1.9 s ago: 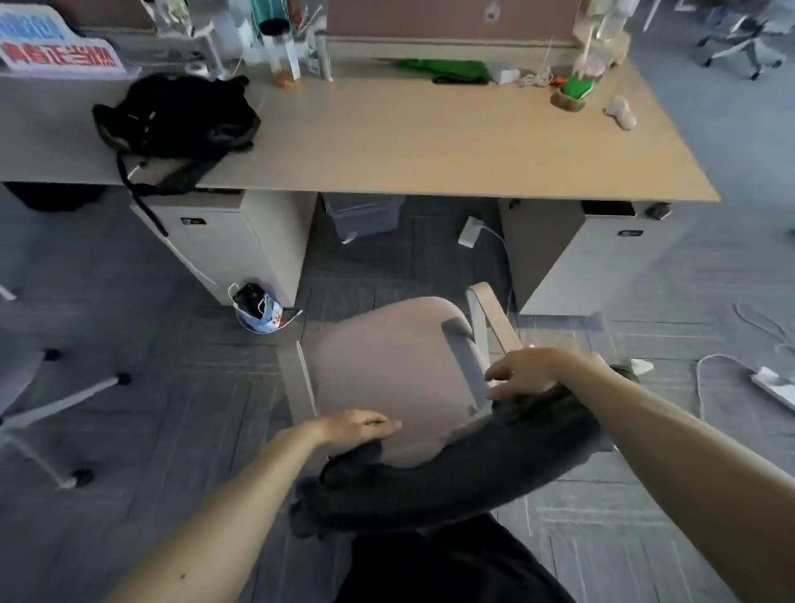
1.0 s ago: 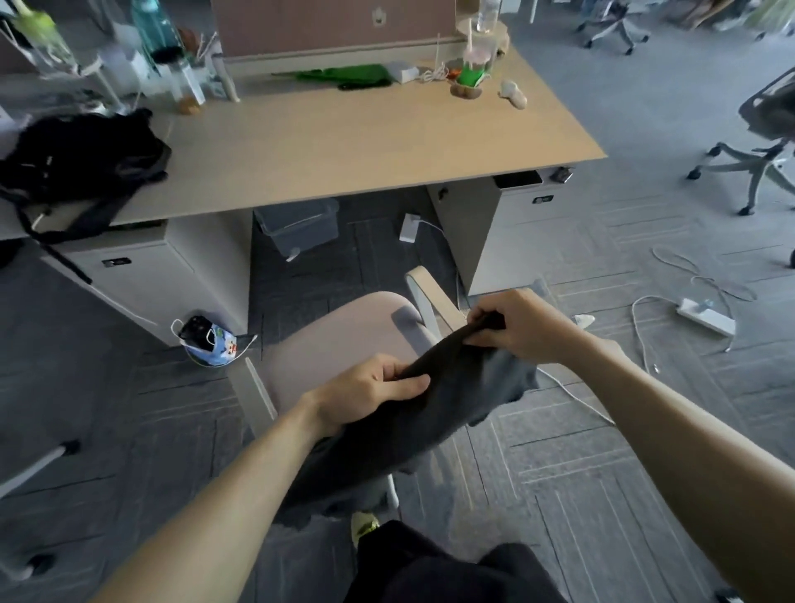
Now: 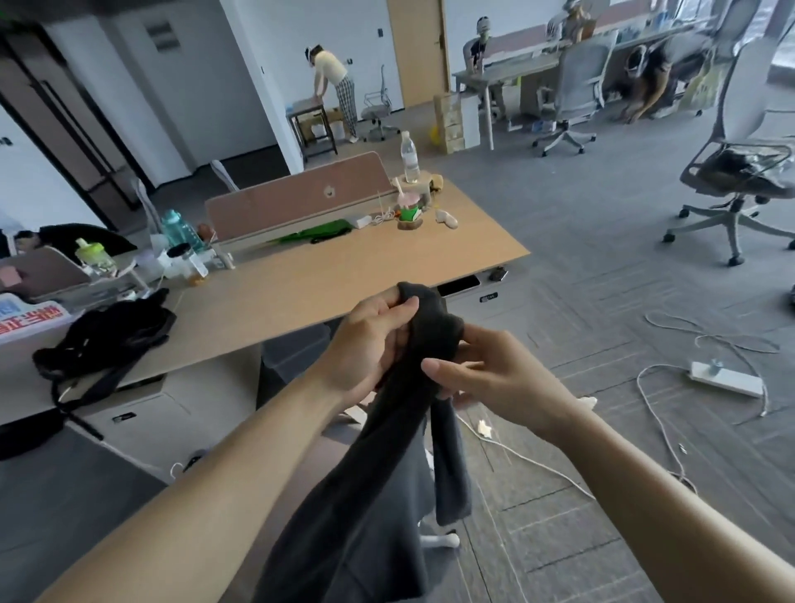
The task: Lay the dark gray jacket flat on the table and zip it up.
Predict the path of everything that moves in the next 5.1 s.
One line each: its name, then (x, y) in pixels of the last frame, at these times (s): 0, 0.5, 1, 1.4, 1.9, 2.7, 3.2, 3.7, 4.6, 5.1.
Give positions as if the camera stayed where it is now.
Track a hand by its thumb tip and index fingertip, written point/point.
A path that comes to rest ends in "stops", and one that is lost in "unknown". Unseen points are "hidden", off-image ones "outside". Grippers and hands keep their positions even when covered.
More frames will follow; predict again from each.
dark gray zip jacket: (373, 479) (449, 328) (531, 260) (601, 216) (532, 201) (403, 200) (369, 204) (341, 232) (353, 274) (354, 269)
left hand: (416, 301)/(440, 301) (463, 188)/(488, 137) (516, 137)/(507, 111) (513, 125)/(514, 122) (455, 146)/(455, 156) (354, 160)/(349, 170) (304, 159)/(307, 158) (295, 199)/(296, 193) (317, 276)/(310, 276) (329, 305)/(325, 303)
right hand: (422, 364)/(422, 348) (525, 213)/(501, 208) (603, 118)/(601, 124) (629, 90)/(629, 100) (570, 108)/(564, 110) (423, 137)/(429, 144) (364, 135)/(364, 143) (339, 183)/(340, 188) (380, 259)/(381, 256) (401, 275)/(405, 275)

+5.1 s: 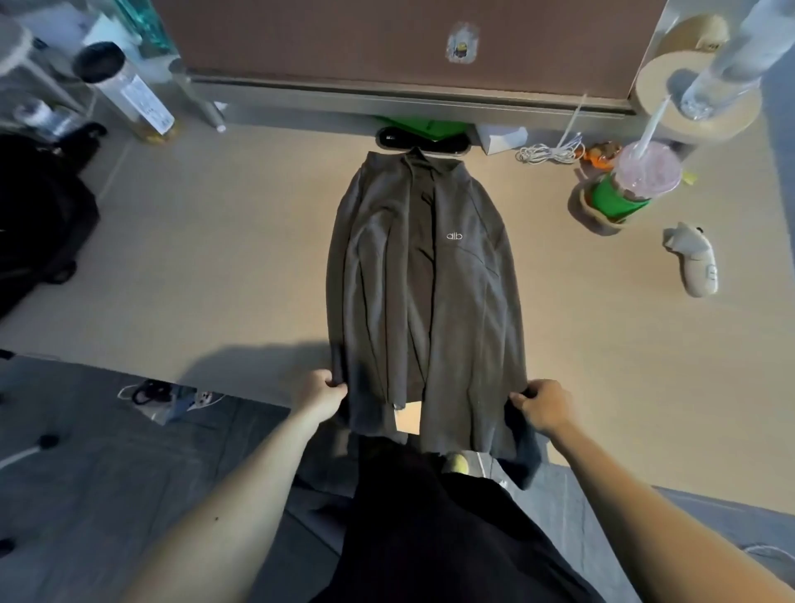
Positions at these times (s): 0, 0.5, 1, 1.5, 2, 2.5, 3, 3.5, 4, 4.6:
dark gray zip jacket: (426, 305) (434, 301) (423, 283) (421, 276) (421, 283) (411, 284) (413, 291) (409, 290) (416, 288) (416, 285)
left hand: (342, 385)/(333, 391) (248, 294)/(250, 301) (208, 208)/(208, 216) (343, 294)/(330, 298) (376, 350)/(370, 356) (273, 315)/(268, 323) (340, 372)/(320, 359) (306, 348)/(309, 335) (390, 385)/(391, 380) (431, 389)/(422, 377)
right hand: (512, 394)/(520, 405) (595, 295)/(598, 306) (631, 244)/(628, 244) (511, 319)/(519, 328) (489, 379)/(500, 385) (577, 349)/(565, 351) (457, 389)/(483, 383) (487, 375)/(479, 383) (447, 375)/(450, 366) (443, 395)/(441, 378)

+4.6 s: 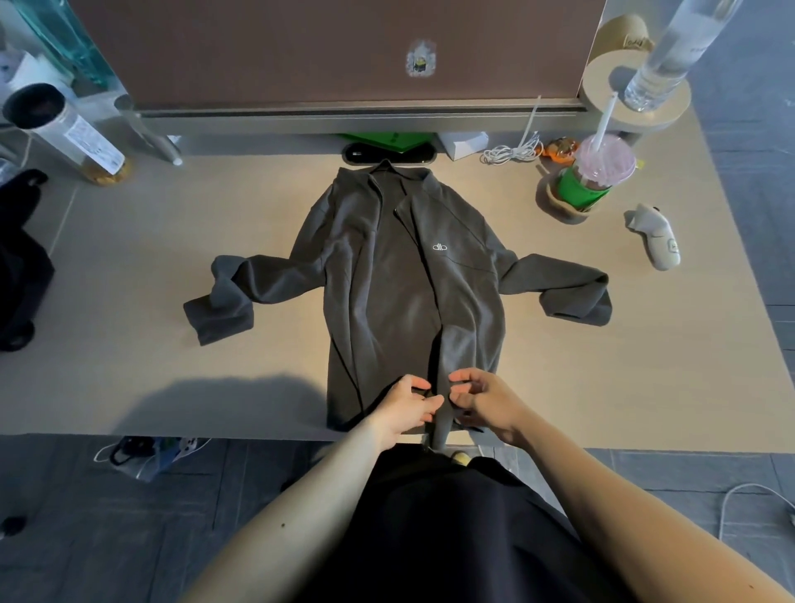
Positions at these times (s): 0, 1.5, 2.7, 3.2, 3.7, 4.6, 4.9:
dark gray zip jacket: (410, 296) (411, 299) (414, 298) (407, 293) (397, 282) (400, 280) (406, 275)
left hand: (442, 397)/(429, 386) (394, 347)/(392, 352) (365, 392)/(398, 372) (382, 397)/(404, 378) (392, 352)/(394, 350) (405, 347)/(390, 341) (407, 345)/(406, 320)
right hand: (454, 400)/(449, 384) (425, 396)/(426, 388) (465, 405)/(462, 396) (455, 390)/(454, 379) (433, 377)/(433, 351) (428, 355)/(416, 328) (443, 354)/(430, 325)

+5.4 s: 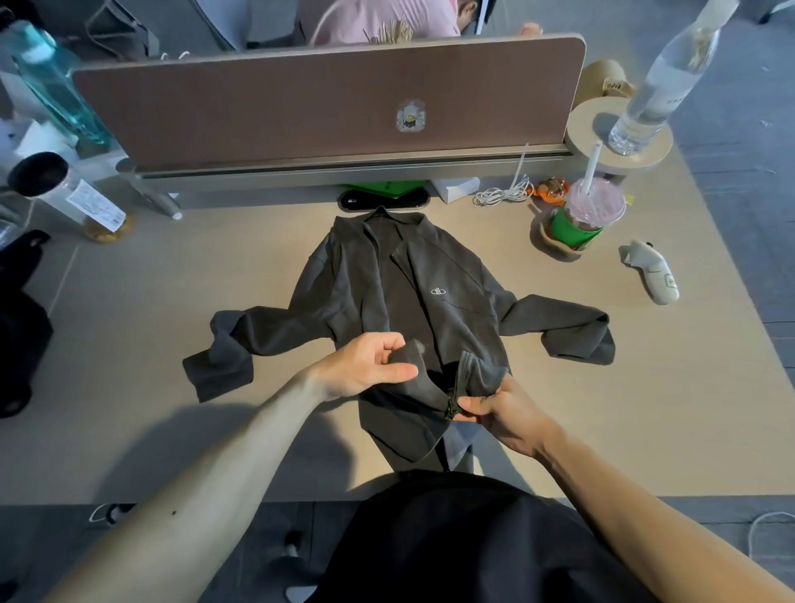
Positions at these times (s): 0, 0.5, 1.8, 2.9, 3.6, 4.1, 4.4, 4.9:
left hand: (421, 370)/(397, 373) (396, 335)/(409, 344) (433, 357)/(435, 348) (443, 362)/(440, 346) (443, 360)/(440, 344) (448, 369)/(446, 349) (452, 375)/(451, 350) (465, 390)/(467, 344)
right hand: (457, 406)/(445, 382) (466, 401)/(452, 375) (457, 375)/(458, 364) (454, 378)/(453, 358) (455, 378)/(458, 358) (450, 382)/(450, 360) (452, 383)/(455, 357) (472, 391)/(467, 375)

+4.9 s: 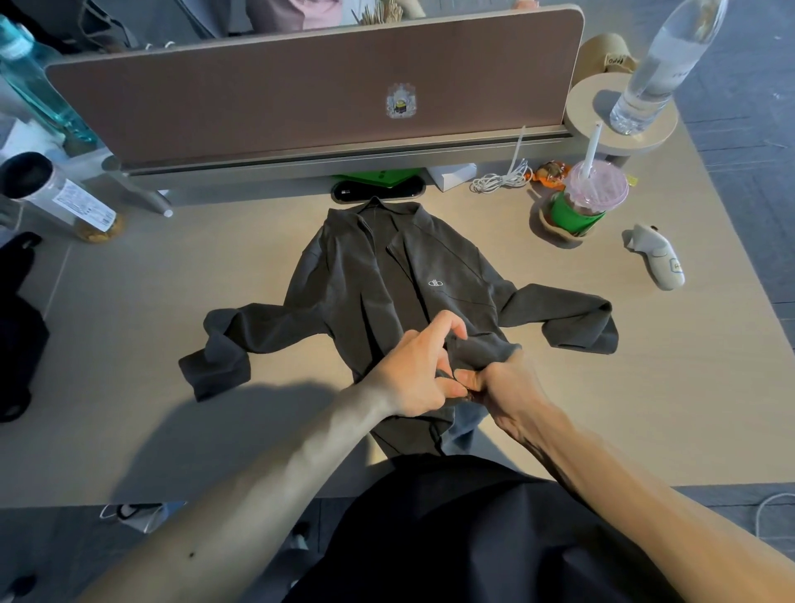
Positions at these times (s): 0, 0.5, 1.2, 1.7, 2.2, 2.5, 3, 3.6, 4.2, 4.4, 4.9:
left hand: (461, 387)/(462, 340) (428, 341)/(400, 367) (407, 351)/(394, 379) (412, 357)/(402, 340) (396, 334)/(397, 339) (396, 339)/(399, 346) (400, 352)/(405, 349) (404, 359)/(398, 351) (396, 367)/(393, 347) (399, 369)/(392, 351) (379, 357)/(375, 358)
right hand: (469, 386)/(464, 370) (459, 344)/(456, 340) (448, 344)/(455, 341) (404, 341)/(414, 353) (410, 338)/(427, 366) (420, 340)/(451, 368) (398, 349)/(427, 376) (412, 365)/(420, 385) (400, 368)/(420, 358) (396, 363)/(407, 351) (385, 359)/(390, 367)

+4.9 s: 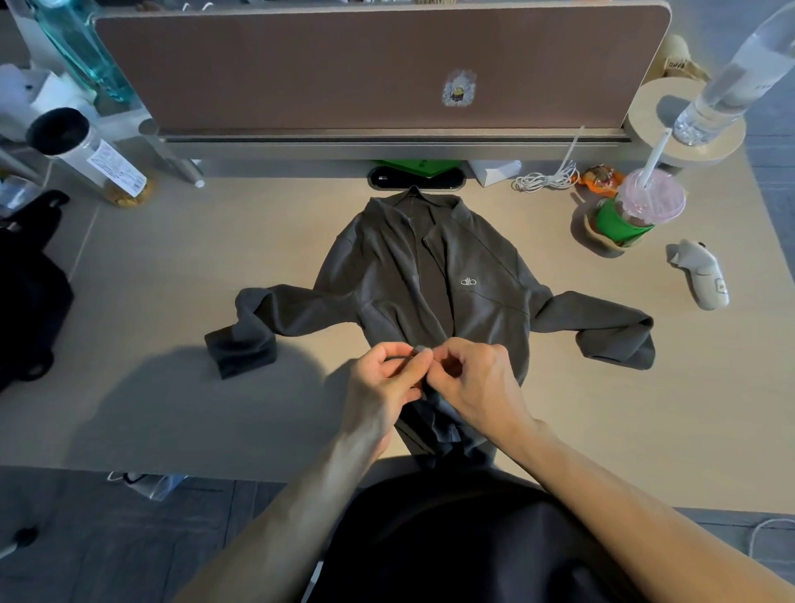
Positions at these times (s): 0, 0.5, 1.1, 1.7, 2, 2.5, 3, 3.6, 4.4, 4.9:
dark gray zip jacket: (439, 317) (429, 318) (469, 331) (467, 322) (459, 314) (447, 310) (438, 300) (430, 285) (461, 321) (472, 344)
left hand: (425, 355)/(418, 355) (378, 374)/(373, 367) (460, 399)/(431, 397) (468, 397)/(441, 402) (459, 304)/(438, 324) (460, 319)/(428, 335) (446, 265)/(419, 281) (449, 273)/(420, 280) (450, 270)/(458, 266) (458, 286)/(443, 283)
right hand: (430, 357)/(435, 366) (432, 363)/(441, 370) (466, 363)/(474, 370) (477, 289)/(482, 295) (467, 285)/(470, 290) (467, 226)/(470, 230) (454, 205)/(456, 212) (429, 207)/(430, 211) (464, 269)/(452, 265) (499, 276)/(511, 281)

